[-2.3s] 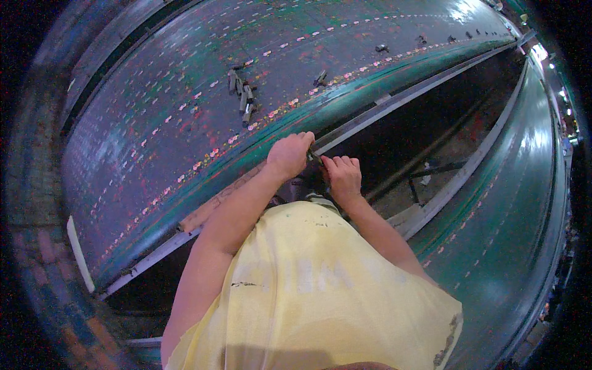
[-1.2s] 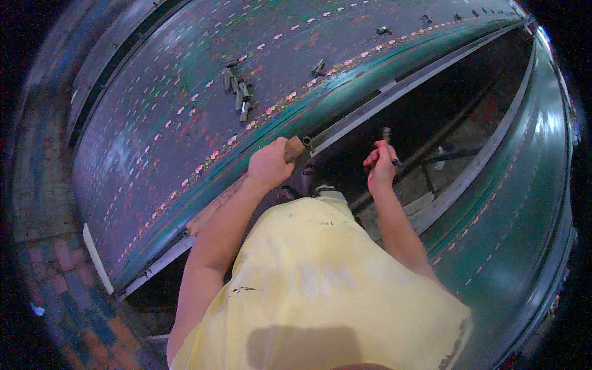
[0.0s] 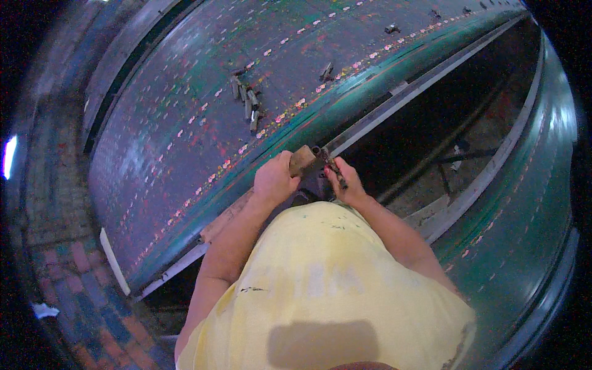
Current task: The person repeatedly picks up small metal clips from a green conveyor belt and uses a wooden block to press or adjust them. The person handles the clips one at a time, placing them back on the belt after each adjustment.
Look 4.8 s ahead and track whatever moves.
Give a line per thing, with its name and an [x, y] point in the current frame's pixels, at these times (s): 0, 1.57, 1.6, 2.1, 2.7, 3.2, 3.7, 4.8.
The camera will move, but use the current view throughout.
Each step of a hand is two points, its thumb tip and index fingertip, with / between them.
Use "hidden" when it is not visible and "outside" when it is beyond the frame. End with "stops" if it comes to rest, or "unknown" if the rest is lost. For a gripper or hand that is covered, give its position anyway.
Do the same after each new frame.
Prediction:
long wooden block: [250, 194] [197, 151] [197, 149] [249, 113] [306, 33] [248, 68] [289, 100] [383, 104]
Y-shaped socket wrench: [334, 168] [367, 144] [370, 142] [422, 90] [392, 52] [394, 46] stops
pile of metal clips: [247, 98] [247, 98] [247, 98] [256, 85] [336, 36] stops
small metal clip: [327, 71] [327, 71] [327, 71] [327, 71] [327, 71] [343, 66] [394, 60] [439, 72]
left hand: [297, 175]/[289, 158] [201, 152]/[189, 159] [203, 149]/[191, 156] [263, 120]/[242, 116] [307, 44]/[310, 43] [269, 77]/[254, 78] [298, 113]/[278, 100] [396, 111]/[380, 99]
right hand: [328, 172]/[328, 165] [356, 140]/[354, 135] [358, 138]/[357, 133] [410, 87]/[408, 83] [396, 58]/[391, 46] [356, 66]/[342, 59] [389, 66]/[388, 57] [437, 78]/[434, 67]

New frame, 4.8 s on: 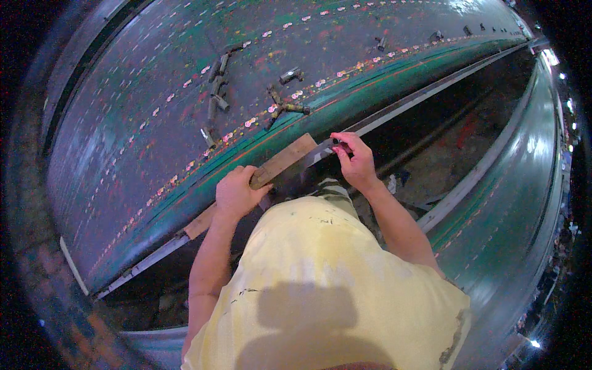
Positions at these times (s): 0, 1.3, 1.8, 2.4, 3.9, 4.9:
long wooden block: [256, 179] [237, 191] stops
Y-shaped socket wrench: [281, 106] [281, 106] [281, 106] [281, 106] [330, 178] [332, 174]
small metal clip: [337, 143] [312, 151] [314, 155] [319, 148] [316, 159] [317, 159]
left hand: [270, 189]/[256, 172] [308, 156]/[313, 125] [304, 156]/[310, 143] [307, 153]/[310, 144] stops
right hand: [335, 148]/[334, 135] [321, 151]/[315, 140] [312, 158]/[316, 151] [327, 132]/[328, 130] [330, 173]/[330, 163] [327, 169]/[323, 171]

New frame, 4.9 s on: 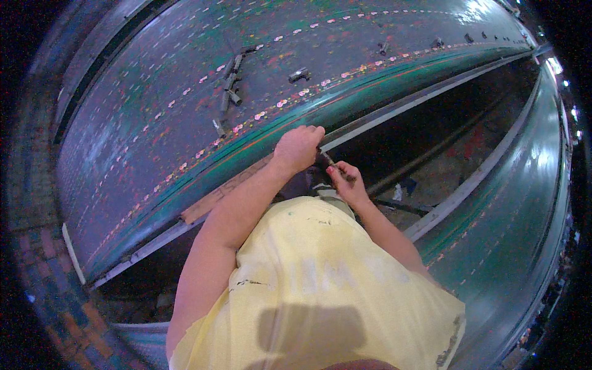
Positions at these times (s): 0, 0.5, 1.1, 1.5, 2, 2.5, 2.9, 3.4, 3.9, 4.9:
long wooden block: [242, 178] [244, 177] [242, 178] [242, 177] [242, 178] [243, 180] [239, 177] [242, 176] [261, 125] [228, 108]
Y-shaped socket wrench: [335, 166] [330, 169] [328, 168] [334, 166] [328, 168] [330, 170] [330, 167] [380, 145] [383, 134] [353, 117]
small metal clip: [320, 150] [320, 150] [319, 149] [318, 147] [318, 147] [321, 147] [317, 144] [315, 138] stops
left hand: [312, 146]/[317, 138] [310, 147]/[316, 138] [309, 147]/[317, 139] [307, 148]/[316, 137] [311, 151]/[319, 138] [314, 158]/[320, 144] [311, 154]/[316, 138] [310, 154]/[297, 143] [260, 142]/[255, 113] [237, 114]/[217, 100]
right hand: [331, 164]/[327, 167] [328, 166]/[334, 164] [331, 158]/[322, 166] [326, 165]/[333, 164] [320, 166]/[325, 164] [328, 164]/[324, 173] [330, 156]/[323, 169] [368, 134]/[365, 140] [370, 127]/[368, 132] [343, 121]/[343, 118]

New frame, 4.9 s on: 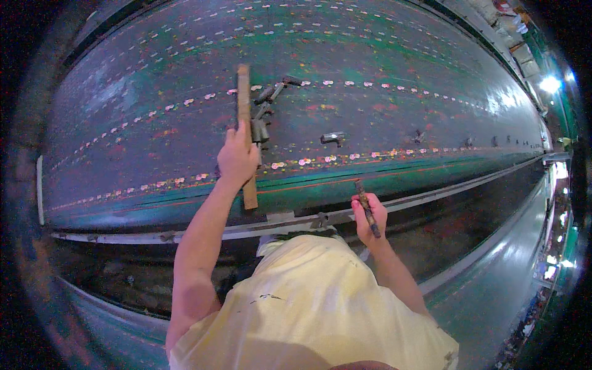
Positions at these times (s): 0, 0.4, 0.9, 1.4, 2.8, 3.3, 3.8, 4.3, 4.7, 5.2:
long wooden block: [246, 134] [332, 127] [395, 132] [401, 114] [381, 195] [375, 200] stops
Y-shaped socket wrench: [366, 207] [386, 210] [448, 166] [457, 156] [457, 156] [457, 156] [457, 156] [457, 156] [448, 154] [444, 209]
pile of metal clips: [264, 113] [344, 105] [420, 120] stops
small metal clip: hidden hidden hidden [411, 140] [435, 189] [431, 188] [425, 194] stops
small metal clip: [332, 139] [362, 133] [433, 140] stops
left hand: [252, 145]/[237, 121] [339, 138]/[329, 112] [402, 132]/[382, 117] [406, 142]/[390, 126] [375, 208]/[376, 190] [403, 202]/[411, 180] [420, 196]/[430, 186] [422, 193]/[426, 187] stops
right hand: [354, 202]/[354, 198] [371, 206]/[373, 200] [440, 171]/[446, 155] [412, 150]/[408, 144] [434, 193]/[436, 184] [430, 192]/[432, 181] [422, 200]/[425, 193] [422, 187]/[416, 200] [443, 158]/[444, 148] [434, 213]/[436, 203]

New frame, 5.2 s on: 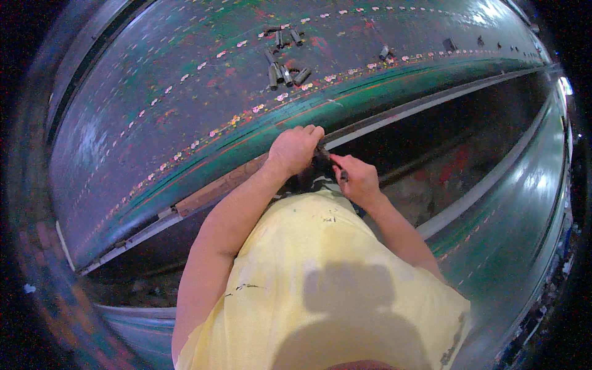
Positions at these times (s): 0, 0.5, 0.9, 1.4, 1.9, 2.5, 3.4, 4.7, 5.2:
Y-shaped socket wrench: [334, 163] [327, 166] [332, 169] [329, 166] [328, 164] [330, 171] [328, 171] [345, 173] [353, 150]
left hand: [309, 149]/[315, 138] [311, 146]/[315, 137] [312, 146]/[317, 138] [308, 148]/[316, 137] [311, 145]/[315, 137] [310, 151]/[317, 140] [307, 152]/[317, 139] [304, 155]/[293, 141] [309, 157]/[294, 144]
right hand: [335, 169]/[332, 155] [331, 175]/[327, 162] [326, 164]/[321, 165] [326, 169]/[332, 166] [327, 168]/[334, 165] [326, 162]/[321, 171] [322, 168]/[329, 168] [333, 168]/[335, 174] [342, 146]/[343, 144]

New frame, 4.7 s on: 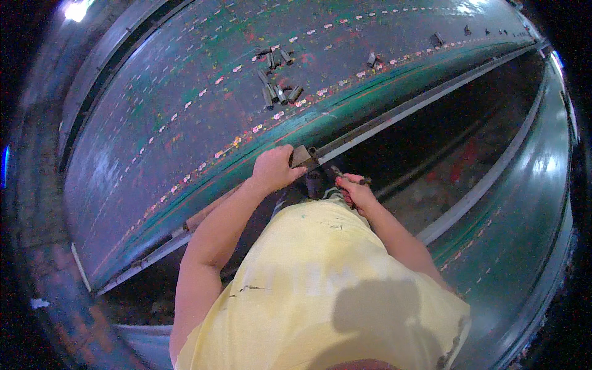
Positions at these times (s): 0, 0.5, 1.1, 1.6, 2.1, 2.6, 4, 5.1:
long wooden block: [240, 188] [250, 185] [242, 173] [196, 154] [278, 92] [363, 53] [369, 123] [377, 124]
Y-shaped socket wrench: [348, 182] [354, 159] [368, 163] [373, 158] [408, 117] [426, 62] [429, 56] [429, 56]
pile of metal clips: [277, 79] [277, 79] [277, 79] [277, 79] [293, 66] [383, 35] stops
small metal clip: [295, 93] [295, 93] [295, 93] [295, 93] [295, 93] [387, 68] [421, 97] [425, 97]
small metal clip: [372, 60] [372, 60] [372, 60] [372, 60] [372, 60] [396, 39] hidden hidden
left hand: [306, 169]/[294, 157] [311, 170]/[296, 159] [276, 160]/[270, 132] [201, 164]/[191, 158] [288, 94]/[274, 89] [366, 53]/[359, 53] [369, 136]/[365, 116] [371, 136]/[371, 117]
right hand: [337, 179]/[338, 184] [343, 156]/[344, 155] [356, 164]/[356, 162] [360, 156]/[359, 153] [397, 114]/[395, 109] [424, 69]/[426, 52] [430, 94]/[427, 83] [430, 98]/[426, 88]

